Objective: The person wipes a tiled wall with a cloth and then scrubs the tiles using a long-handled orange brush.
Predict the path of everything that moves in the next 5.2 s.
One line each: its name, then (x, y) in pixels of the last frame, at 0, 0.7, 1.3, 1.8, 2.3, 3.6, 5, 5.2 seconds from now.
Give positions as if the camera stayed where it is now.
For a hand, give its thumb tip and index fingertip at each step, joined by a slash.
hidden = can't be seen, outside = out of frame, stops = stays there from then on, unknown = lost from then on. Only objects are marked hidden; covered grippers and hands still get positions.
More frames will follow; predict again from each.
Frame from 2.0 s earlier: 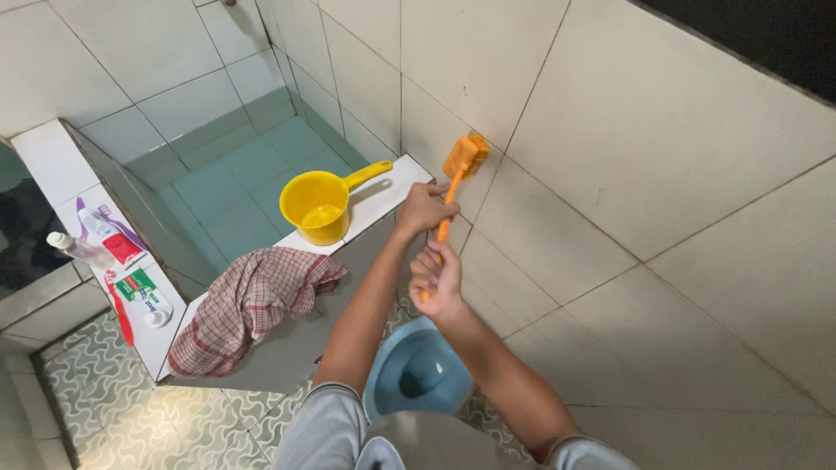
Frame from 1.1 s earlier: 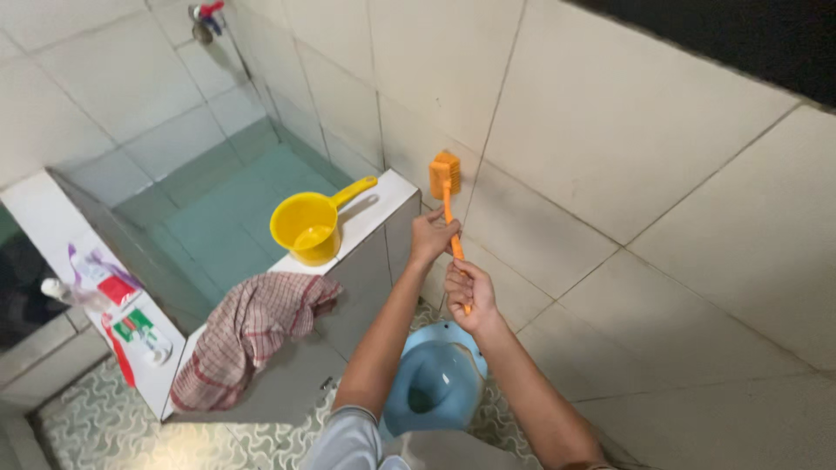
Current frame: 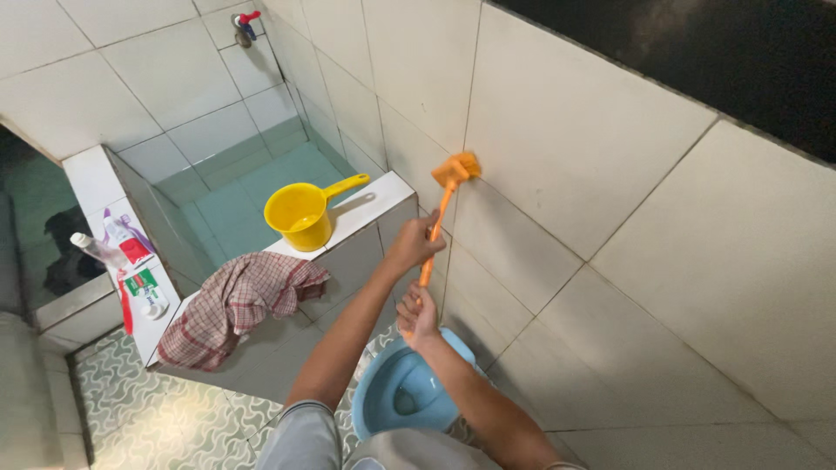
long-handled orange scrub brush: (443, 208) (456, 178) (506, 185) (483, 169) (454, 160) (457, 232) (483, 166) (483, 216)
left hand: (440, 238)/(438, 209) (455, 209)/(452, 172) (491, 227)/(501, 180) (478, 206)/(480, 160) (454, 189)/(453, 149) (464, 247)/(455, 229) (473, 202)/(483, 155) (477, 248)/(485, 206)
right hand: (414, 284)/(416, 294) (427, 258)/(430, 272) (451, 275)/(457, 298) (450, 254)/(451, 273) (429, 236)/(430, 254) (446, 277)/(449, 292) (438, 248)/(439, 272) (442, 287)/(444, 308)

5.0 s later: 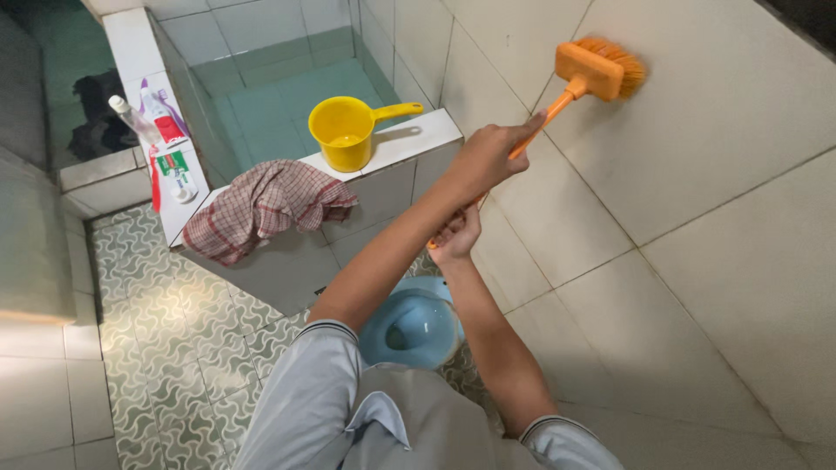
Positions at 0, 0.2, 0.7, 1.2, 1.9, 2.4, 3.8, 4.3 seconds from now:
long-handled orange scrub brush: (541, 123) (525, 177) (521, 175) (512, 160) (484, 142) (472, 139) (465, 132) (501, 138)
left hand: (521, 158)/(545, 110) (511, 208)/(532, 166) (499, 206)/(523, 165) (490, 193)/(508, 152) (480, 166)/(486, 133) (475, 155)/(474, 131) (468, 148)/(464, 120) (491, 172)/(498, 132)
right hand: (469, 201)/(464, 224) (463, 241)/(460, 260) (449, 237)/(448, 259) (447, 227)/(444, 249) (445, 207)/(442, 221) (451, 191)/(448, 207) (444, 190)/(444, 209) (448, 214)/(446, 227)

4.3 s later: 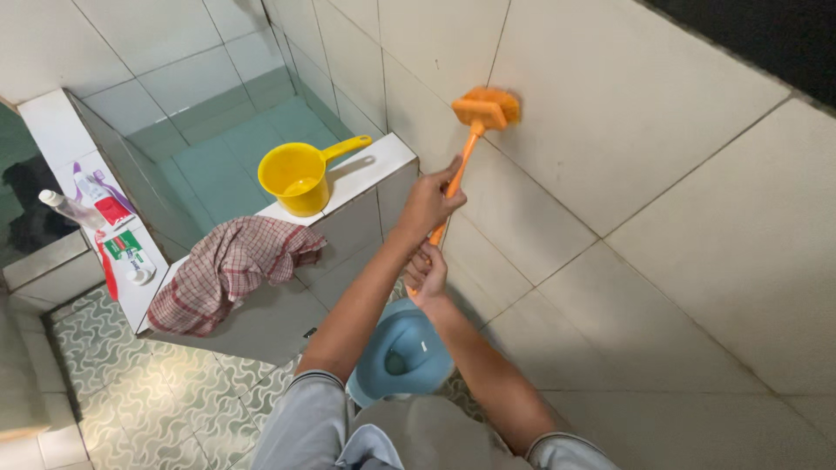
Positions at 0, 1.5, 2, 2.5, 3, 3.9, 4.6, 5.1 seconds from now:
long-handled orange scrub brush: (462, 163) (369, 190) (374, 186) (379, 179) (373, 186) (362, 204) (367, 197) (383, 180)
left hand: (460, 197)/(459, 158) (381, 213)/(386, 184) (394, 201)/(389, 195) (400, 200)/(392, 195) (393, 208)/(385, 204) (381, 232)/(378, 228) (390, 224)/(386, 218) (408, 198)/(401, 202)
right hand: (426, 244)/(427, 258) (390, 219)/(392, 211) (386, 219)/(398, 202) (390, 218)/(400, 196) (384, 227)/(395, 205) (382, 256)/(391, 233) (389, 243)/(395, 217) (404, 215)/(410, 196)

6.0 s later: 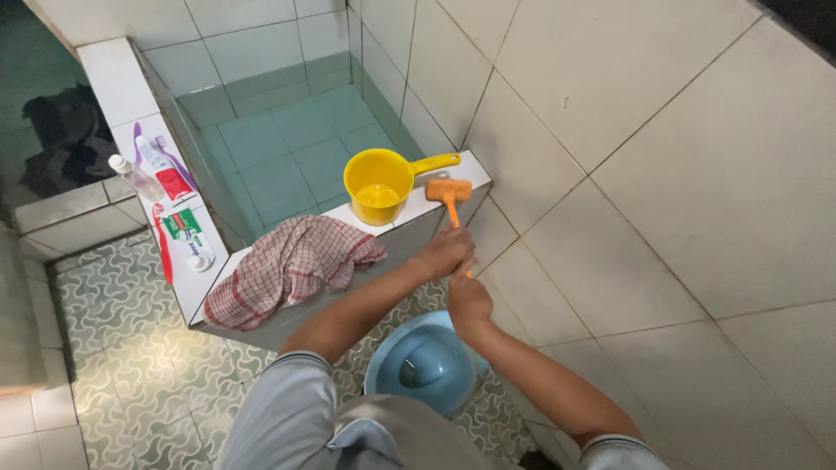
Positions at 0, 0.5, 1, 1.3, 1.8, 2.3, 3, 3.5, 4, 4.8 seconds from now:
long-handled orange scrub brush: (456, 223) (446, 236) (441, 242) (445, 219) (447, 212) (451, 208) (456, 202) (468, 194) (447, 215) (592, 201)
left hand: (471, 261)/(465, 257) (464, 271)/(459, 269) (465, 278)/(457, 276) (465, 250)/(460, 249) (466, 242)/(459, 242) (472, 245)/(463, 243) (475, 238)/(470, 236) (487, 230)/(480, 226) (463, 255)/(460, 250) (586, 261)/(591, 252)
right hand: (460, 288)/(475, 261) (463, 301)/(473, 271) (461, 307)/(470, 276) (462, 273)/(471, 244) (463, 266)/(471, 243) (465, 269)/(477, 241) (473, 265)/(483, 238) (483, 254)/(492, 229) (449, 279)/(459, 259) (584, 305)/(569, 290)

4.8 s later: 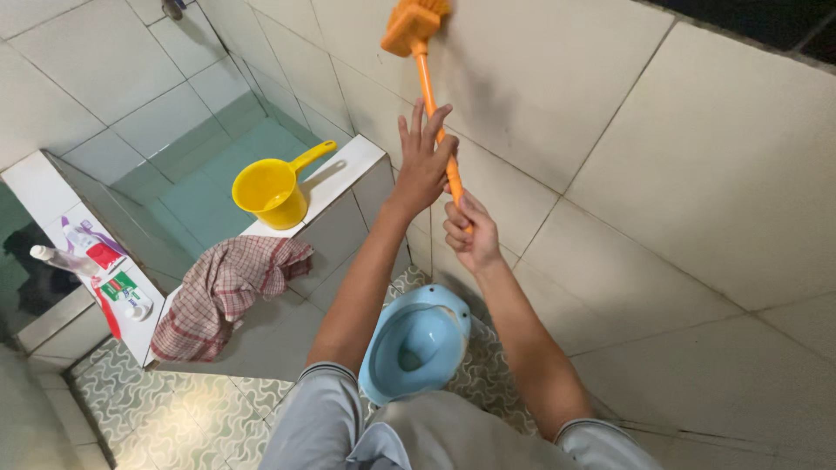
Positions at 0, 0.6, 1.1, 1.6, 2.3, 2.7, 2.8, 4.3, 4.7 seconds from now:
long-handled orange scrub brush: (430, 102) (423, 122) (402, 130) (398, 130) (403, 117) (409, 142) (408, 144) (455, 291) (246, 423)
left hand: (453, 160)/(449, 149) (431, 140)/(415, 106) (416, 140)/(397, 120) (413, 151)/(395, 124) (414, 140)/(399, 101) (422, 170)/(408, 151) (419, 165)/(403, 134) (451, 303)/(460, 287) (276, 417)/(244, 407)
right hand: (466, 199)/(450, 192) (445, 198)/(429, 195) (422, 169)/(412, 172) (407, 188)/(404, 189) (397, 198)/(398, 190) (406, 219)/(409, 214) (406, 214)/(409, 209) (413, 319)/(409, 325) (285, 463)/(284, 465)

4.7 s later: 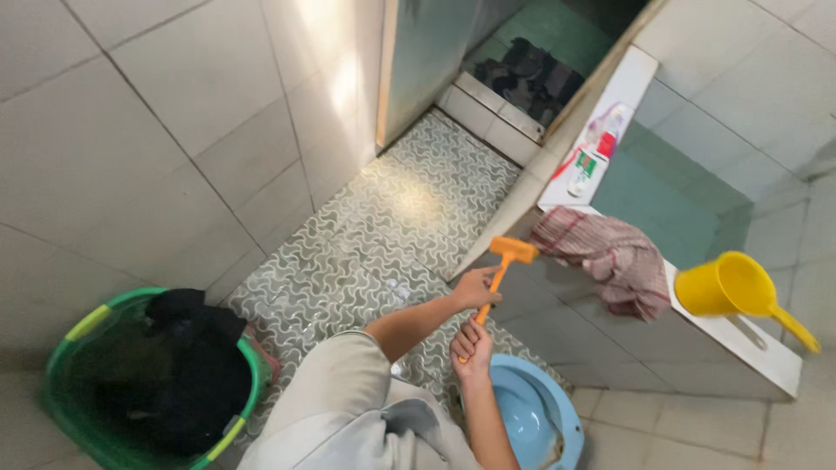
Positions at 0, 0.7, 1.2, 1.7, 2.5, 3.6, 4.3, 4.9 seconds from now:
long-handled orange scrub brush: (498, 278) (57, 39) (150, 6) outside (220, 29) outside outside (292, 98)
left hand: (500, 300)/(500, 269) (101, 56)/(95, 48) (182, 10)/(182, 12) outside (247, 35)/(247, 37) (349, 16)/(347, 22) outside (309, 99)/(308, 102)
right hand: (475, 319)/(475, 320) (179, 111)/(176, 96) (256, 46)/(257, 35) outside (293, 71)/(292, 63) (362, 69)/(366, 80) (352, 32)/(356, 46) (328, 133)/(334, 143)

